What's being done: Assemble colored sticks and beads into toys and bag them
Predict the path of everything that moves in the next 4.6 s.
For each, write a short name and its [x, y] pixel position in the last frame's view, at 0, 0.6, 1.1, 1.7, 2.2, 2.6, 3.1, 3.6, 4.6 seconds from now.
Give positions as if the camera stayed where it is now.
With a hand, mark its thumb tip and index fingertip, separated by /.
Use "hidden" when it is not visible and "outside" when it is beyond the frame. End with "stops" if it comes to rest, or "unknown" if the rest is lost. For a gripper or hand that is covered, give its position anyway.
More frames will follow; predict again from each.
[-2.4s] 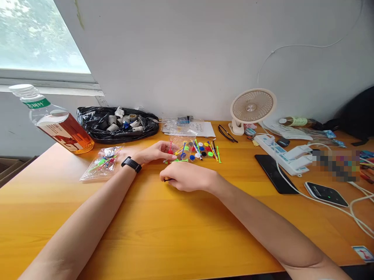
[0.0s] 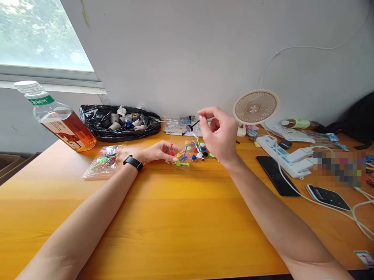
clear zip bag of colored toys: [179, 156] [179, 156] [178, 157] [177, 143] [173, 156] [174, 157] [169, 155] [178, 176] [184, 181]
black stick toy with bead: [189, 128] [182, 145] hidden hidden [175, 162] [172, 161] [170, 161] [180, 179] [187, 186]
left hand: [179, 161]/[185, 155] [178, 162]/[182, 159] [179, 160]/[183, 159] [180, 145]/[187, 125] [172, 139]/[179, 133] [170, 150]/[180, 131] [172, 141]/[175, 136] [185, 166]/[180, 168] [184, 165]/[183, 172]
right hand: [201, 116]/[197, 118] [185, 133]/[182, 129] [185, 140]/[182, 140] [181, 149]/[186, 154] [182, 153]/[181, 147] [182, 152]/[179, 154] [174, 156]/[175, 147] [188, 179]/[189, 179] [191, 173]/[194, 179]

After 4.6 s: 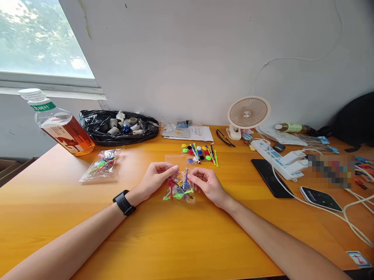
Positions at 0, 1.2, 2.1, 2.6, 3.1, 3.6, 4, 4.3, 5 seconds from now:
clear zip bag of colored toys: [179, 184] [183, 197] [184, 199] [185, 204] [186, 203] [186, 198] [184, 198] [185, 200] [187, 196]
black stick toy with bead: [182, 189] [190, 205] [191, 208] [192, 213] [193, 211] [193, 207] [191, 206] [192, 208] [193, 204]
left hand: [180, 168]/[179, 175] [179, 170]/[180, 168] [179, 173]/[178, 170] [183, 175]/[182, 173] [181, 175]/[180, 174] [179, 173]/[180, 172] [178, 174]/[179, 174] [181, 176]/[181, 170] [180, 173]/[177, 173]
right hand: [186, 175]/[189, 182] [192, 169]/[191, 167] [194, 170]/[193, 170] [186, 175]/[187, 177] [190, 174]/[187, 171] [192, 172]/[186, 171] [194, 173]/[186, 173] [189, 174]/[186, 171] [192, 172]/[188, 168]

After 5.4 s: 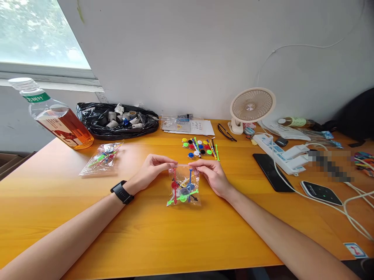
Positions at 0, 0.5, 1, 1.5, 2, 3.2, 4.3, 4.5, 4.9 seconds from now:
clear zip bag of colored toys: [184, 187] [185, 194] [179, 193] [143, 151] [127, 153] stops
black stick toy with bead: [191, 195] [192, 201] [186, 203] hidden hidden hidden hidden hidden hidden
blue round bead: [191, 155] [191, 155] [191, 155] [191, 155] [191, 155] [185, 150] stops
left hand: [177, 165]/[178, 167] [185, 171]/[185, 168] [179, 174]/[173, 175] [145, 144]/[142, 147] [139, 159]/[137, 161] [190, 153]/[192, 140] [193, 155]/[196, 145] [192, 154]/[195, 142] [192, 156]/[194, 154]
right hand: [195, 167]/[190, 165] [186, 170]/[186, 175] [190, 172]/[188, 175] [190, 170]/[187, 174] [189, 172]/[188, 168] [194, 164]/[194, 152] [196, 162]/[198, 157] stops

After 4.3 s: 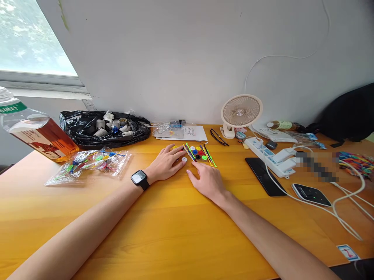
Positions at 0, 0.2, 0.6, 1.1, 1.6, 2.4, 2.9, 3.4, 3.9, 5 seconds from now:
white stick: [190, 152] [190, 152] [188, 158] [187, 164] [187, 162] [174, 181] [175, 182] [178, 182] stops
white round bead: [184, 159] [184, 159] [183, 162] [183, 168] [181, 173] [175, 183] stops
left hand: [185, 163]/[189, 152] [185, 161]/[187, 149] [185, 163]/[187, 161] [182, 172]/[185, 172] [177, 181]/[174, 182] [177, 186]/[175, 182] [178, 186]/[177, 184] [177, 185]/[178, 187] [178, 188]/[178, 190] [175, 185]/[180, 184]
right hand: [189, 170]/[191, 164] [190, 170]/[192, 162] [190, 170]/[189, 162] [194, 167]/[193, 170] [196, 163]/[193, 166] [180, 180]/[177, 183] [182, 179]/[179, 182] [179, 180]/[179, 178] [178, 181]/[178, 178] [187, 169]/[184, 170]

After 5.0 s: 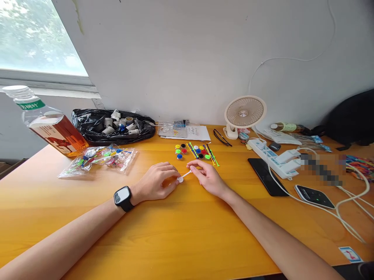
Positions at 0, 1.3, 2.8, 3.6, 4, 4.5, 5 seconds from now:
white stick: [183, 177] [180, 181] [180, 181] [180, 181] [180, 181] [168, 167] [158, 158]
white round bead: [181, 180] [180, 181] [180, 181] [180, 181] [180, 181] [166, 167] hidden
blue stick: [194, 151] [194, 151] [195, 154] [189, 162] [189, 162] [191, 165] [190, 159]
left hand: [179, 181]/[183, 181] [166, 163]/[168, 165] [167, 166]/[170, 167] [166, 166]/[170, 167] [173, 175]/[180, 170] [168, 168]/[170, 170] [170, 168]/[170, 170]
right hand: [190, 167]/[188, 167] [198, 166]/[197, 160] [195, 169]/[192, 160] [198, 167]/[193, 166] [198, 169]/[190, 163] [197, 167]/[195, 169] [198, 167]/[189, 166]

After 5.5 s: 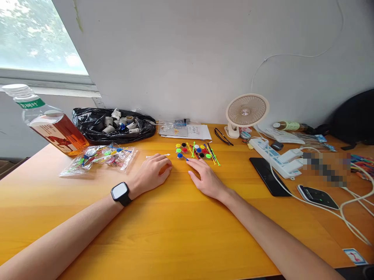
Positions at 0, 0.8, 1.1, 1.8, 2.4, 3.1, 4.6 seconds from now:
blue stick: [189, 161] [186, 175] [179, 178] [179, 179] [181, 181] [181, 181] [178, 185]
blue round bead: [180, 156] [177, 178] [180, 181] [179, 181] [180, 181] [179, 181] [178, 184]
left hand: [170, 167]/[172, 168] [180, 183]/[181, 178] [180, 186]/[182, 181] [179, 184]/[182, 181] [180, 185]/[182, 185] [180, 187]/[181, 181] [170, 165]/[172, 167]
right hand: [190, 171]/[183, 163] [194, 175]/[190, 177] [188, 179]/[181, 179] [187, 180]/[182, 182] [188, 181]/[184, 186] [188, 171]/[187, 170] [195, 169]/[197, 162]

